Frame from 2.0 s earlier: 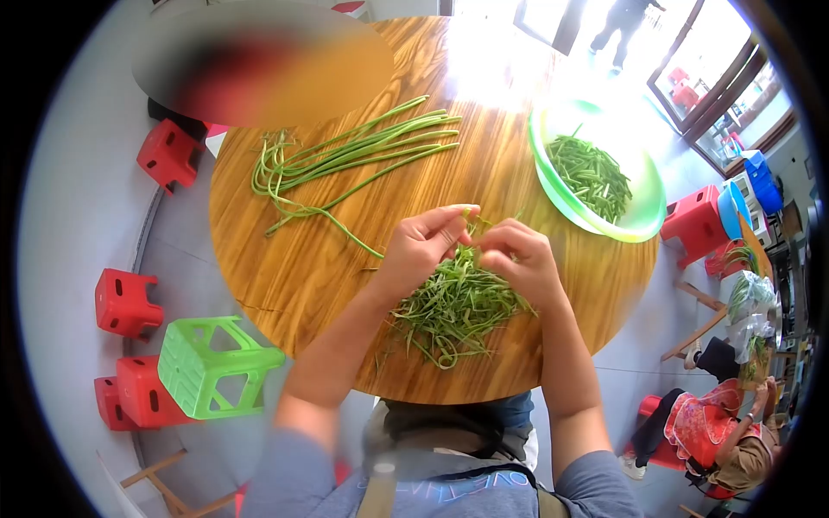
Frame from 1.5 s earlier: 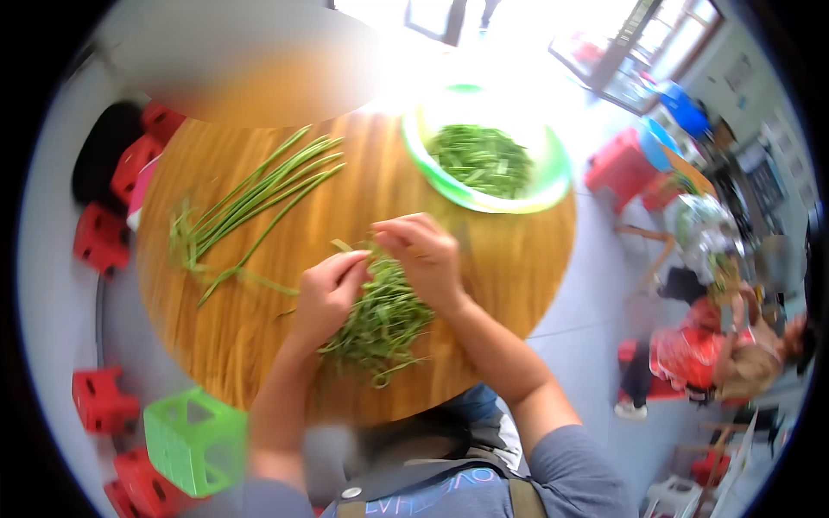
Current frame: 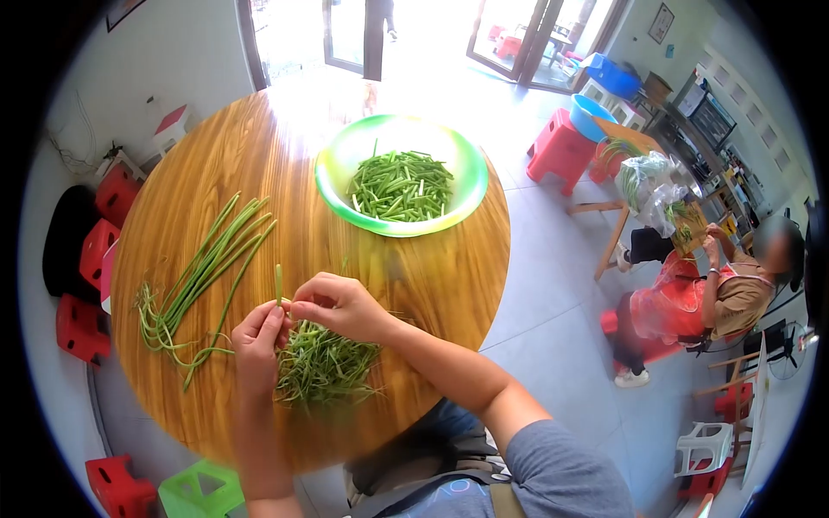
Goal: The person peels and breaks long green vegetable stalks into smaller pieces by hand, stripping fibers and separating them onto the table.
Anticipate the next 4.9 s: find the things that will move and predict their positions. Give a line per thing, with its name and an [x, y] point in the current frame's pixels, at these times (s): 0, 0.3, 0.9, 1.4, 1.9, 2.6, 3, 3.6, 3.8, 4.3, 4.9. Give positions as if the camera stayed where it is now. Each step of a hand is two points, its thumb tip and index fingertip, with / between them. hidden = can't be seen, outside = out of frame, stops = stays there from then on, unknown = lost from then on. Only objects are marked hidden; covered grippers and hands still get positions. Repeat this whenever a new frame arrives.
long green vegetable stalk: [278, 295] [245, 354] [237, 354] [240, 360] [235, 361] [233, 347] [277, 285] [313, 304] [255, 398] [259, 403] [289, 307]
left hand: [279, 311]/[291, 307] [300, 318]/[311, 319] [288, 312]/[298, 321] [301, 319]/[314, 310] [301, 314]/[313, 311] [299, 318]/[296, 303] [217, 303]/[217, 304] [311, 307]/[324, 309] [315, 316]/[328, 317] [304, 315]/[316, 325] [279, 312]/[294, 312]
right hand: [295, 313]/[295, 303] [306, 291]/[299, 288] [304, 306]/[302, 293] [359, 223]/[371, 194] [304, 294]/[305, 289] [298, 301]/[295, 296] [406, 203]/[389, 218] [329, 263]/[318, 276] [313, 276]/[310, 284] [307, 310]/[305, 303] [304, 298]/[309, 293]

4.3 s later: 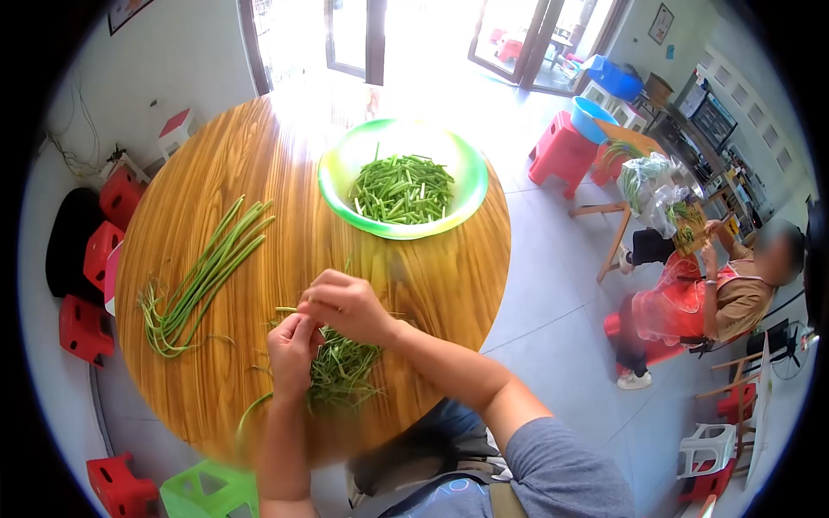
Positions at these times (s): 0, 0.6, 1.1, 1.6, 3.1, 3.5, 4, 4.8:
long green vegetable stalk: [262, 400] [292, 307] [294, 300] [306, 314] [310, 312] [294, 313] [279, 309] [290, 307]
left hand: [307, 315]/[318, 325] [283, 312]/[297, 312] [284, 310]/[294, 301] [306, 316]/[313, 318] [307, 313]/[322, 312] [291, 316]/[306, 329] [268, 310]/[279, 295] [277, 307]/[291, 304]
right hand: [309, 310]/[308, 303] [307, 298]/[311, 293] [317, 281]/[316, 292] [307, 304]/[305, 304] [311, 290]/[309, 294] [306, 329]/[304, 324] [325, 268]/[320, 293] [314, 321]/[314, 320]

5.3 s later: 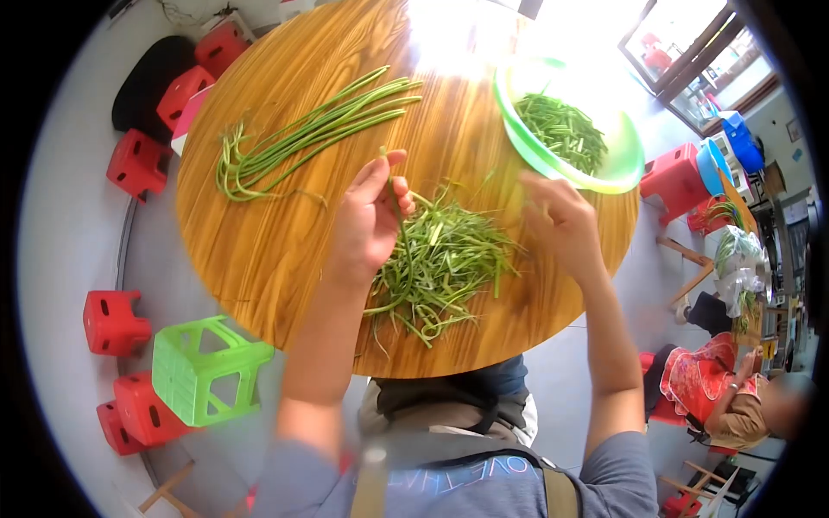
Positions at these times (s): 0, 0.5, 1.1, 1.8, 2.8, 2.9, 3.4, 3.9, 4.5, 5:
long green vegetable stalk: [400, 223] [399, 200] [439, 216] [454, 205] [456, 211] [460, 221] [368, 177] [449, 200] [468, 212] [444, 208]
left hand: [377, 159]/[398, 155] [393, 165]/[413, 165] [445, 194]/[467, 206] [453, 208]/[459, 226] [453, 199]/[466, 211] [465, 207]/[477, 218] [351, 161]/[375, 155] [435, 192]/[446, 201] [461, 214]/[469, 229] [432, 198]/[444, 212]
right hand: [531, 199]/[532, 190] [494, 287]/[510, 282] [517, 154]/[520, 137] [467, 185]/[464, 180] [464, 192]/[469, 183] [468, 193]/[476, 185] [466, 241]/[464, 243] [488, 178]/[465, 185] [478, 189]/[473, 188] [468, 201]/[475, 197]

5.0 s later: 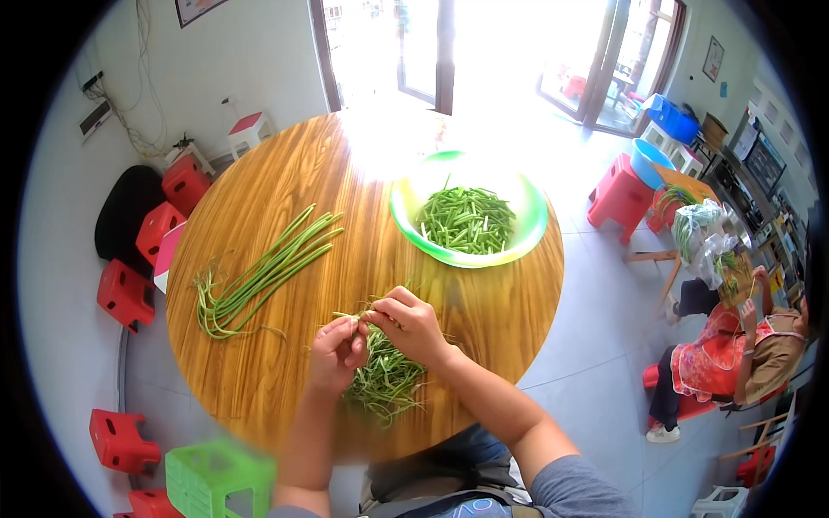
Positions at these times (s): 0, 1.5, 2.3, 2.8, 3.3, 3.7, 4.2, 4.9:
long green vegetable stalk: [356, 325] [353, 325] [333, 314] [349, 323] [360, 323] [375, 320] [364, 319] [366, 320]
left hand: [349, 319]/[359, 327] [347, 311]/[359, 310] [306, 303]/[321, 294] [363, 322]/[362, 323] [372, 328]/[378, 331] [373, 329]/[382, 332] [361, 325]/[371, 333] [366, 323]/[372, 335]
right hand: [371, 316]/[376, 311] [366, 328]/[365, 318] [359, 345]/[359, 334] [362, 330]/[368, 313] [366, 327]/[362, 313] [379, 300]/[377, 298] [379, 299]/[365, 298] [373, 314]/[367, 307]

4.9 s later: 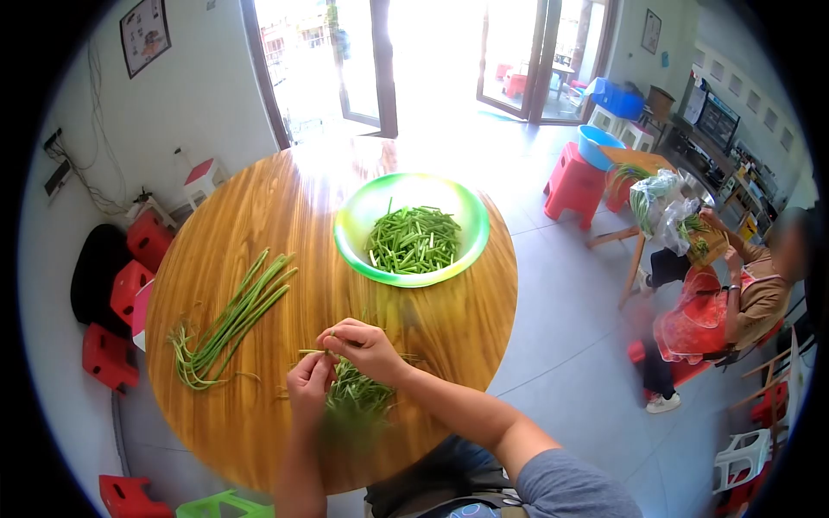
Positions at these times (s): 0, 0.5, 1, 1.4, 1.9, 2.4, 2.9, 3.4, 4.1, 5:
long green vegetable stalk: [325, 354] [308, 367] [323, 353] [326, 353] [331, 350] [317, 354] [318, 355] [321, 356] [288, 356] [311, 356]
left hand: [324, 356]/[333, 367] [300, 348]/[311, 345] [324, 359]/[318, 345] [332, 362]/[325, 350] [331, 362]/[332, 354] [321, 356]/[328, 370] [314, 355]/[322, 368] [314, 361]/[324, 363] [267, 349]/[279, 352] [309, 355]/[311, 366]
right hand: [330, 347]/[324, 341] [314, 374]/[312, 372] [334, 334]/[323, 335] [331, 337]/[325, 340] [329, 340]/[326, 344] [329, 357]/[327, 351] [330, 359]/[333, 352] [330, 363]/[337, 355] [329, 342]/[338, 342] [312, 350]/[311, 344]

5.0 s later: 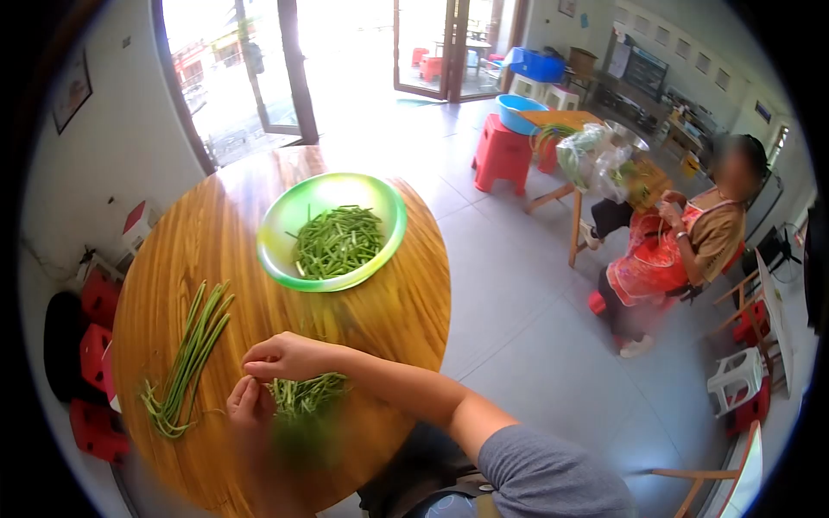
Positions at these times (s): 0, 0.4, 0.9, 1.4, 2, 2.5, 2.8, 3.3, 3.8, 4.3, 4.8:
long green vegetable stalk: [255, 378] [271, 372] [254, 374] [250, 367] [221, 388] [252, 367] [261, 363] [255, 375] [248, 375] [258, 365] [260, 371]
left hand: [253, 378]/[257, 389] [273, 379]/[286, 383] [262, 374]/[268, 388] [254, 370]/[267, 374] [205, 378]/[217, 375] [250, 374]/[266, 384] [258, 377]/[270, 376] [257, 374]/[269, 384] [240, 379]/[252, 388] [252, 374]/[268, 378] [252, 370]/[266, 373]
right hand: [253, 373]/[253, 367] [262, 355]/[262, 348] [258, 369]/[256, 365] [260, 365]/[260, 362] [279, 416]/[274, 413] [255, 362]/[256, 374] [258, 350]/[259, 359] [261, 367]/[257, 360] [260, 371]/[258, 363] [284, 285]/[285, 264] [263, 364]/[262, 358]

